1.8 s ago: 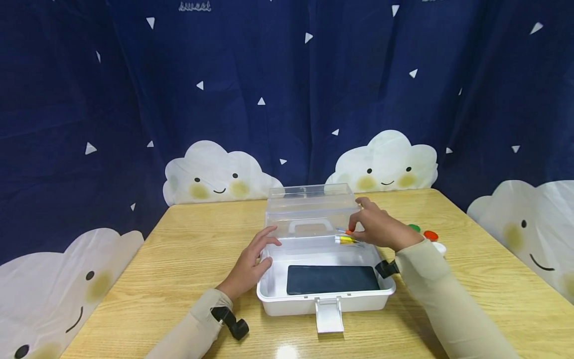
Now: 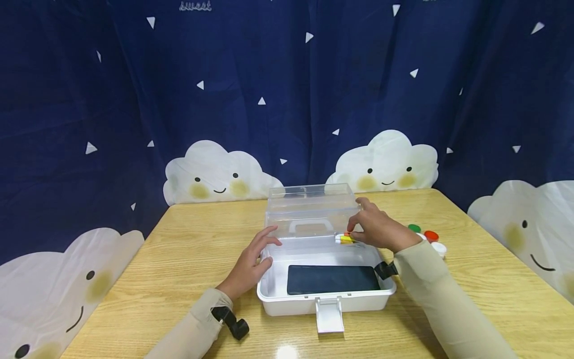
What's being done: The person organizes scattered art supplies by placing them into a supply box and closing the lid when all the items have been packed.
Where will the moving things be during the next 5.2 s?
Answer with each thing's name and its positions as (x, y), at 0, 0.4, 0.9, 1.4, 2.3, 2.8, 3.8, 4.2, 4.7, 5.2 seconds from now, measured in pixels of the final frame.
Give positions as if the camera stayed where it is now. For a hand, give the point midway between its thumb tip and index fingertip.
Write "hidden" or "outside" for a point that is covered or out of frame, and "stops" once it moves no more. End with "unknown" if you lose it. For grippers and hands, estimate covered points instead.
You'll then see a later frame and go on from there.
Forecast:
right hand: (352, 235) (353, 235) (356, 232) (364, 227) (384, 217) (388, 216) (400, 212) (403, 217) (407, 222) (408, 226)

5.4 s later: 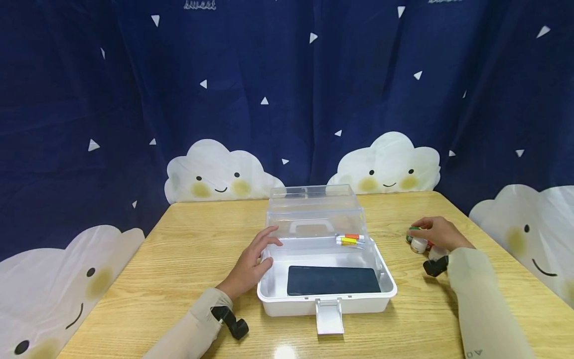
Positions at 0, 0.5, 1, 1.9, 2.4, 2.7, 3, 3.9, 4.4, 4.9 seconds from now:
small paint jar with green lid: (412, 234) (412, 234) (413, 234) (412, 233) (411, 232) (411, 228) (409, 225) (401, 215) (397, 208) (389, 203)
right hand: (411, 229) (413, 232) (413, 233) (412, 232) (412, 227) (412, 224) (410, 221) (401, 210) (396, 203) (389, 198)

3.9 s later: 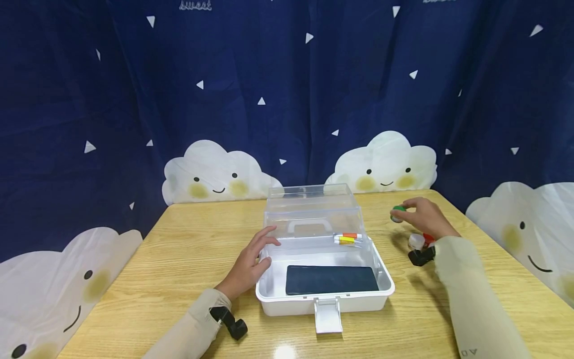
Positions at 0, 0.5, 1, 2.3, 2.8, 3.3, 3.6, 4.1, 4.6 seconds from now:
small paint jar with green lid: (398, 213) (394, 206) (386, 201) (366, 192) (360, 192) (358, 194) (358, 194) (351, 197) (349, 199)
right hand: (398, 208) (393, 202) (386, 197) (368, 187) (362, 186) (359, 189) (358, 191) (351, 194) (348, 198)

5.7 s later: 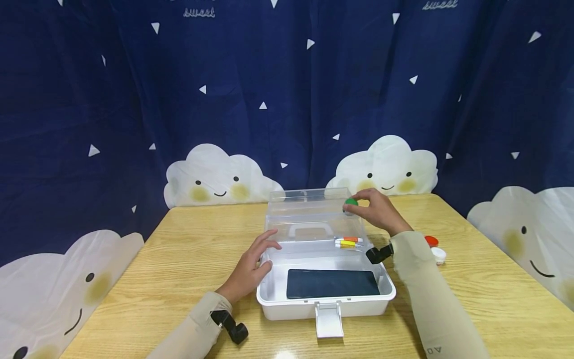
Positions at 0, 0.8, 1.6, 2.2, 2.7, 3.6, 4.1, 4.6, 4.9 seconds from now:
right hand: (349, 206) (349, 204) (349, 203) (350, 205) (350, 205) (354, 203) (363, 200) (363, 197) (367, 197)

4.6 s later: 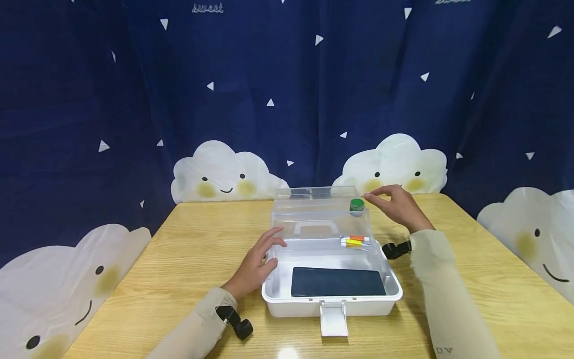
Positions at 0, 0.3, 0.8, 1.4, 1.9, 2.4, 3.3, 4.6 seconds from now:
right hand: (370, 196) (375, 196) (384, 201) (401, 206) (412, 211) (419, 221) (423, 241) (424, 247)

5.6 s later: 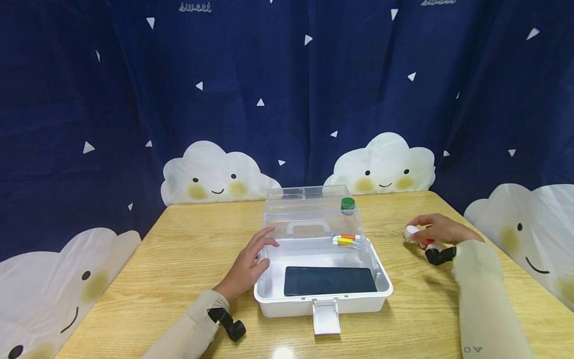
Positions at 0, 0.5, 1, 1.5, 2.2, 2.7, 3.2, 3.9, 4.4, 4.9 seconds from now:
small paint jar with white lid: (412, 233) (405, 225) (398, 217) (388, 210) (373, 203) (369, 195) (361, 189) (349, 185) (340, 189) (334, 195)
right hand: (410, 233) (403, 225) (395, 217) (387, 210) (373, 202) (370, 193) (362, 188) (349, 186) (339, 188) (334, 194)

